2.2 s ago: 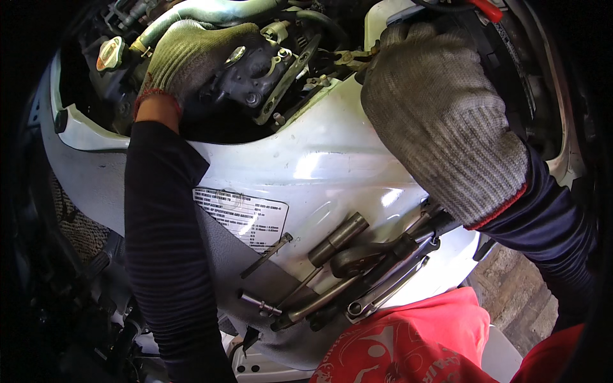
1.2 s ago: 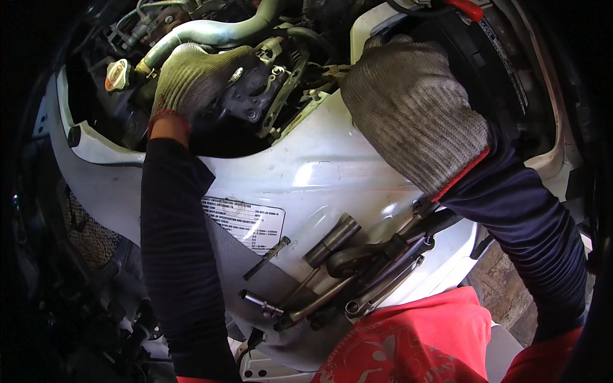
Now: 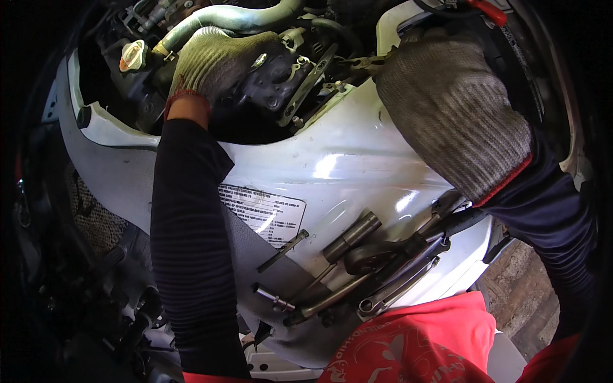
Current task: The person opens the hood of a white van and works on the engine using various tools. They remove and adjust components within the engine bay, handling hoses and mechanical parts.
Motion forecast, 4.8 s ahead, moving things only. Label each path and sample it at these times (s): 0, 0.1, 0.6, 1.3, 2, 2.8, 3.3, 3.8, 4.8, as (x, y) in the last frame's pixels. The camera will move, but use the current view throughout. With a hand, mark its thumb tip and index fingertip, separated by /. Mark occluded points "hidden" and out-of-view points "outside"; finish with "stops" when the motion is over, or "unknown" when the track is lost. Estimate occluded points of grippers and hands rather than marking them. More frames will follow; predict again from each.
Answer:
metal fuel filter assembly with bracket: (274, 79) (275, 78) (278, 80) (243, 57) (246, 61) (239, 54) (238, 53) (250, 60) (262, 87)
yellow-handled needle-nose pliers: (368, 65) (368, 67) (366, 69) (358, 70) (352, 71) (366, 72) (362, 71) (437, 153) (426, 142)
left hand: (265, 51)/(272, 49) (277, 46)/(281, 44) (278, 43)/(255, 50) (336, 73)/(324, 53) (314, 74)/(304, 65) (303, 66)/(297, 58) (301, 62)/(300, 53) (321, 83)/(322, 70) (335, 110)/(327, 89)
right hand: (398, 95)/(390, 71) (397, 96)/(391, 73) (392, 96)/(390, 77) (390, 92)/(382, 69) (386, 83)/(392, 73) (405, 91)/(403, 82) (401, 95)/(398, 84) (464, 184)/(458, 158) (338, 94)/(336, 97)

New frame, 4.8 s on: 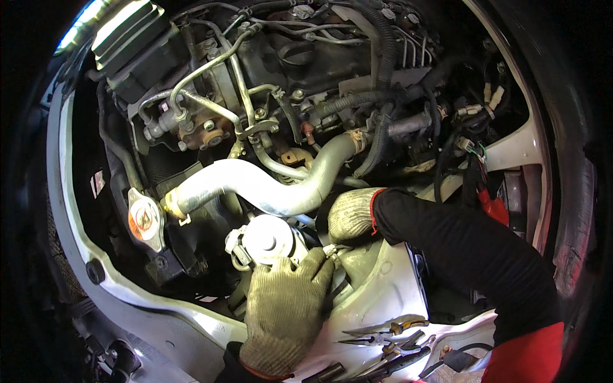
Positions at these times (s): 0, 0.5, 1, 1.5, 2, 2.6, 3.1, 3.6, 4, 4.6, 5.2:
metal fuel filter assembly with bracket: (269, 245) (276, 256) (273, 267) (276, 267) (275, 267) (276, 267) (276, 267) (276, 263) (279, 262) (282, 258) (279, 254)
left hand: (329, 288)/(327, 266) (321, 291)/(329, 265) (318, 297)/(328, 268) (320, 301)/(331, 271) (320, 302)/(333, 272) (320, 302)/(333, 272) (322, 302)/(333, 274) (323, 298)/(332, 273) (328, 295)/(330, 276) (330, 283)/(325, 277) (333, 314)/(339, 277)
right hand: (330, 235)/(326, 231) (354, 242)/(354, 245) (343, 242)/(340, 243) (340, 248)/(344, 247) (347, 251)/(350, 248) (347, 251)/(352, 249) (348, 248)/(350, 247) (354, 255)/(354, 250) (349, 256)/(350, 255) (348, 251)/(356, 245) (341, 251)/(324, 232)

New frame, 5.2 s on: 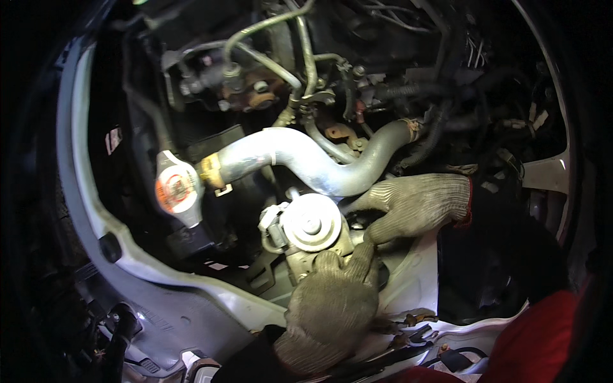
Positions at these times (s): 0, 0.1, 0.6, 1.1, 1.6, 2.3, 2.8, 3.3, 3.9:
metal fuel filter assembly with bracket: (312, 231) (309, 228) (306, 210) (366, 225) (348, 166) (381, 192) (368, 131) (377, 124) (382, 126)
left hand: (357, 299)/(370, 262) (356, 298)/(372, 262) (384, 275)/(388, 253) (351, 236)/(358, 189) (215, 244)/(221, 204) (282, 213)/(298, 203) (313, 210)/(319, 195) (335, 194)/(325, 175) (328, 188)/(323, 175)
right hand: (376, 237)/(358, 213) (361, 237)/(347, 213) (393, 271)/(379, 227) (378, 246)/(412, 190) (412, 149)/(413, 135) (447, 192)/(450, 166) (409, 75)/(400, 69) (402, 77)/(403, 50) (385, 189)/(449, 128)

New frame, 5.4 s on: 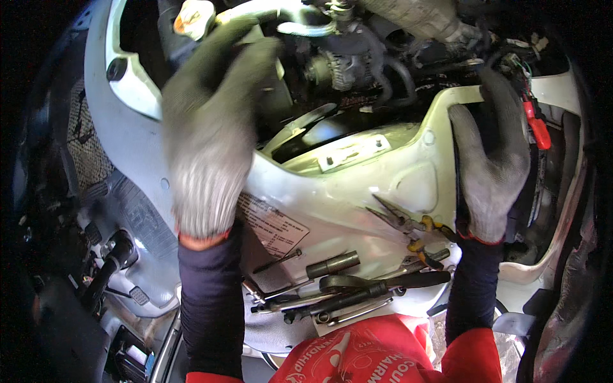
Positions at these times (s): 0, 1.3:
left hand: (257, 49)/(254, 34) (157, 159)/(137, 124)
right hand: (456, 108)/(478, 73) (411, 132)/(402, 111)

